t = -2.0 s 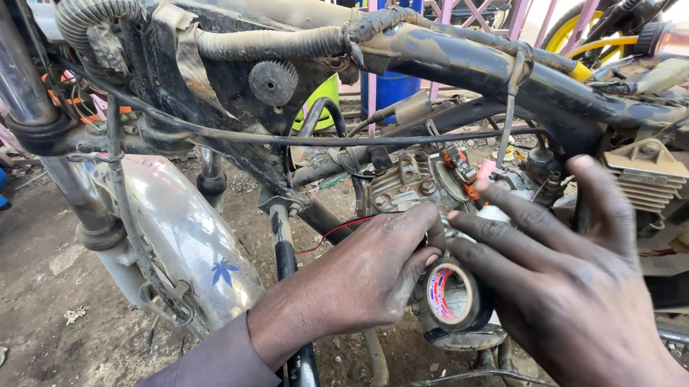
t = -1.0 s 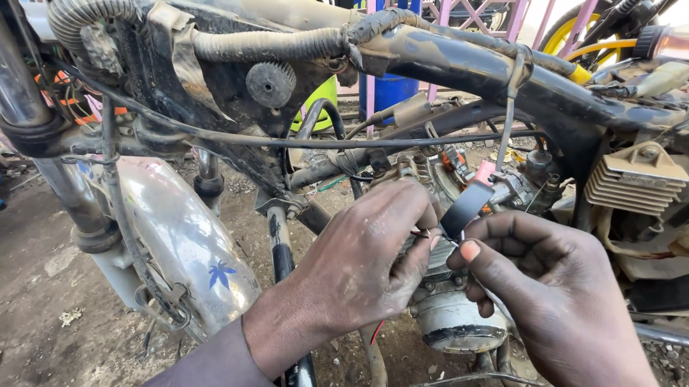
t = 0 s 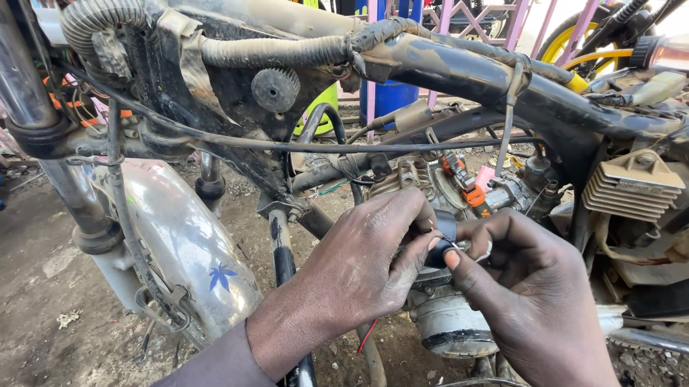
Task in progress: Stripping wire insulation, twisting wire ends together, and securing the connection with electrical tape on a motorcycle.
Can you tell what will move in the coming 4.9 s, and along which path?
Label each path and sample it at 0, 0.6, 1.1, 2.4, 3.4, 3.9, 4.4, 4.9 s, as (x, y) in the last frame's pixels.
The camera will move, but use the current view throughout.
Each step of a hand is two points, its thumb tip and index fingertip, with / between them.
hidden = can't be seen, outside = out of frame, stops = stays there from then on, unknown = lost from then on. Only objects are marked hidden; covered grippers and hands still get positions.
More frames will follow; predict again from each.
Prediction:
black electrical tape roll: (442, 239) (447, 273) (467, 259) (430, 201) (430, 257) (427, 273) (471, 251) (456, 217)
red and black wire: (367, 335) (418, 209) (425, 221) (359, 342) (404, 255) (426, 211) (387, 317) (402, 315)
white LED module with leads: (486, 253) (494, 305) (514, 234) (478, 261) (489, 256) (487, 265) (508, 276) (490, 246)
left hand: (433, 238)/(422, 236) (424, 225)/(427, 233) (435, 242)/(441, 239) (426, 237)/(412, 246) (428, 233)/(420, 241) (429, 239)/(443, 235) (444, 270)/(454, 236) (444, 254)/(456, 217)
right hand: (447, 260)/(476, 266) (473, 246)/(459, 224) (463, 242)/(457, 237) (453, 228)/(450, 229) (462, 247)/(460, 246) (468, 260)/(460, 255) (464, 258)/(446, 250) (448, 256)/(418, 238)

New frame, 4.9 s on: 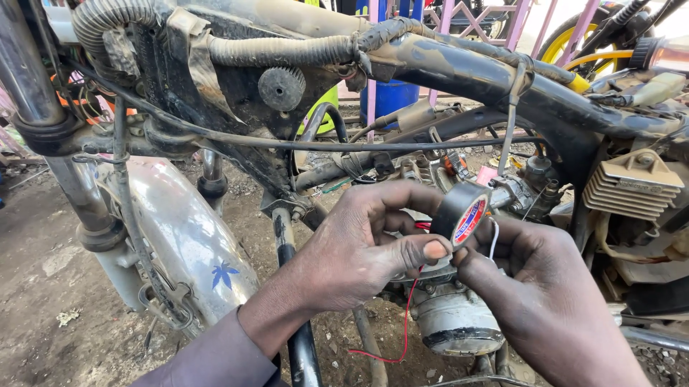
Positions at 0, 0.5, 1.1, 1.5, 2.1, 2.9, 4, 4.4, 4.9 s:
black electrical tape roll: (461, 216) (444, 196) (433, 258) (456, 240) (459, 272) (437, 289) (426, 290) (439, 298) (416, 301)
red and black wire: (407, 314) (404, 305) (421, 308) (406, 313) (393, 336) (378, 331) (376, 328) (381, 322) (382, 337)
white LED module with leads: (494, 245) (494, 263) (487, 269) (509, 246) (514, 241) (459, 241) (514, 267) (517, 264) (513, 313)
left hand: (450, 253)/(461, 217) (452, 231)/(428, 237) (435, 212)/(384, 253) (444, 246)/(442, 245) (445, 244)/(449, 230) (443, 240)/(457, 239) (453, 239)/(456, 237) (455, 255)/(454, 241) (453, 257)/(451, 249)
right hand: (452, 255)/(422, 238) (451, 247)/(447, 250) (453, 239)/(450, 244) (476, 233)/(479, 232) (477, 229)/(466, 244) (449, 254)/(455, 287) (454, 248)/(457, 247) (450, 249)/(462, 254) (479, 260)/(460, 241)

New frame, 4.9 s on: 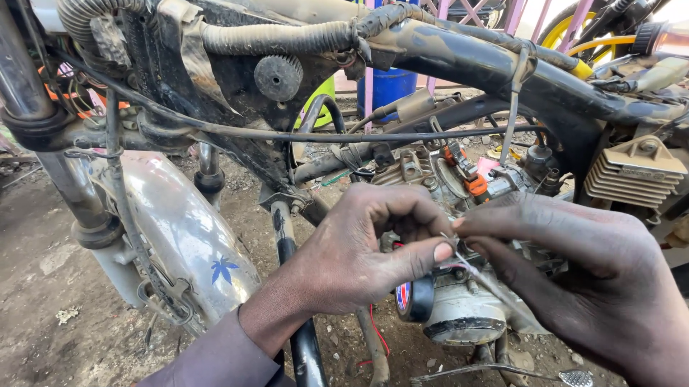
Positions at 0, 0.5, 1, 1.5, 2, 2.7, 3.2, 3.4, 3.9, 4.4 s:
black electrical tape roll: (413, 295) (414, 315) (404, 297) (403, 307) (404, 308) (411, 306) (402, 311) (399, 312) (402, 311) (407, 312)
red and black wire: (379, 331) (375, 337) (372, 318) (373, 343) (376, 344) (380, 345) (379, 344) (379, 345) (383, 344) (387, 346)
white LED module with leads: (511, 304) (502, 325) (486, 312) (471, 299) (452, 279) (463, 322) (474, 322) (467, 325) (470, 320) (466, 329)
left hand: (450, 249)/(448, 241) (456, 273)/(440, 277) (441, 251)/(443, 256) (433, 259)/(441, 263) (431, 265)/(440, 272) (436, 265)/(447, 270) (435, 273)/(447, 275) (429, 276)/(442, 280) (436, 274)/(444, 275) (447, 274)/(445, 282)
right hand: (476, 251)/(458, 233) (474, 273)/(456, 260) (450, 259)/(451, 263) (468, 278)/(451, 261) (461, 260)/(462, 258) (461, 264)/(460, 269) (482, 287)/(455, 261) (455, 283)/(454, 282) (474, 280)/(463, 262) (456, 278)/(462, 289)

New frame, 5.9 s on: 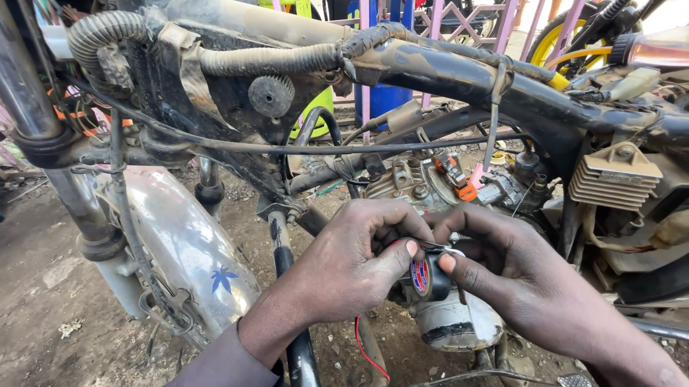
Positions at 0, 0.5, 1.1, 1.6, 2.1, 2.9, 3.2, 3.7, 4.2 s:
black electrical tape roll: (430, 275) (432, 265) (431, 265) (440, 272) (466, 199) (446, 277) (468, 277) (455, 241) (443, 274)
red and black wire: (364, 346) (362, 338) (386, 330) (374, 331) (379, 342) (378, 343) (376, 340) (386, 332) (376, 343)
white LED module with leads: (460, 282) (466, 280) (448, 236) (465, 262) (486, 294) (499, 288) (498, 297) (494, 317) (483, 294)
left hand: (413, 248)/(430, 251) (418, 242)/(436, 240) (413, 228)/(412, 232) (410, 227)/(415, 235) (422, 244)/(416, 244) (427, 246)/(416, 249) (418, 245)/(425, 249) (436, 239)/(429, 253) (428, 239)/(414, 250)
right hand: (435, 259)/(433, 260) (440, 253)/(453, 250) (441, 250)/(436, 217) (447, 248)/(437, 232) (442, 208)/(440, 200) (459, 267)/(431, 233) (470, 262)/(449, 238) (445, 266)/(433, 282) (427, 290)/(440, 263)

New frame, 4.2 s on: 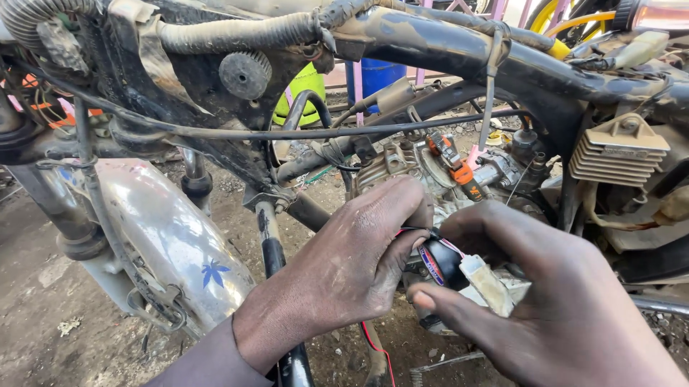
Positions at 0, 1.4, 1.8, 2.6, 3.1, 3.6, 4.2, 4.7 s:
black electrical tape roll: (442, 263) (455, 296) (474, 224) (449, 212) (453, 248) (463, 292) (458, 248) (438, 237)
red and black wire: (372, 342) (382, 317) (384, 340) (380, 342) (373, 322) (379, 311) (372, 296) (363, 324)
white LED module with leads: (488, 286) hidden (499, 285) (490, 265) hidden hidden (437, 171) (418, 165)
left hand: (426, 228)/(411, 240) (427, 256)/(429, 260) (436, 247)/(423, 257) (432, 232)/(422, 231) (420, 209)/(413, 218) (441, 238)/(439, 258) (416, 239)/(413, 235) (398, 224)/(407, 225)
right hand: (426, 281)/(439, 251) (467, 291)/(439, 261) (461, 236)/(448, 233) (455, 255)/(461, 204) (460, 224)/(426, 201) (487, 284)/(445, 246) (418, 234)/(424, 211) (404, 236)/(399, 199)

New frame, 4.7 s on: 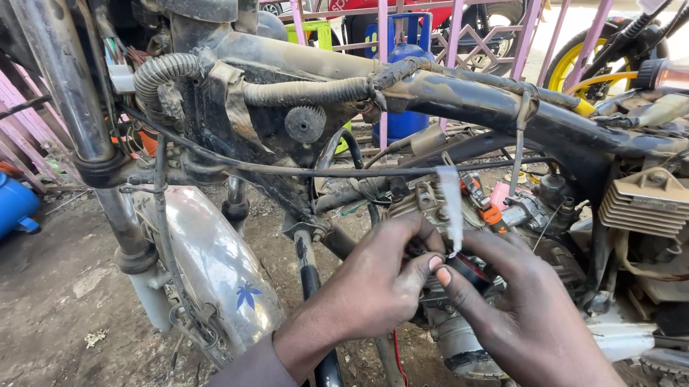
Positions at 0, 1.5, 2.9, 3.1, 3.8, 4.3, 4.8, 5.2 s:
black electrical tape roll: (469, 273) hidden (501, 261) (483, 272) (480, 304) (477, 343) (512, 277) (542, 252)
red and black wire: (397, 353) (407, 344) (421, 325) (432, 327) (410, 311) (406, 299) (383, 325) (392, 315)
white LED module with leads: (451, 206) (449, 184) (461, 198) (454, 200) (432, 184) (446, 191) (433, 268) (484, 217)
left hand: (432, 259)/(440, 260) (412, 237)/(410, 243) (454, 241)/(455, 250) (445, 249)/(445, 255) (408, 224)/(404, 205) (455, 260)/(435, 259) (449, 255)/(427, 258) (426, 206)/(410, 216)
right hand: (438, 270)/(433, 236) (417, 248)/(419, 276) (462, 248)/(452, 251) (449, 259)/(439, 249) (444, 304)/(433, 325) (413, 336)/(417, 343) (443, 272)/(446, 214) (469, 234)/(475, 221)

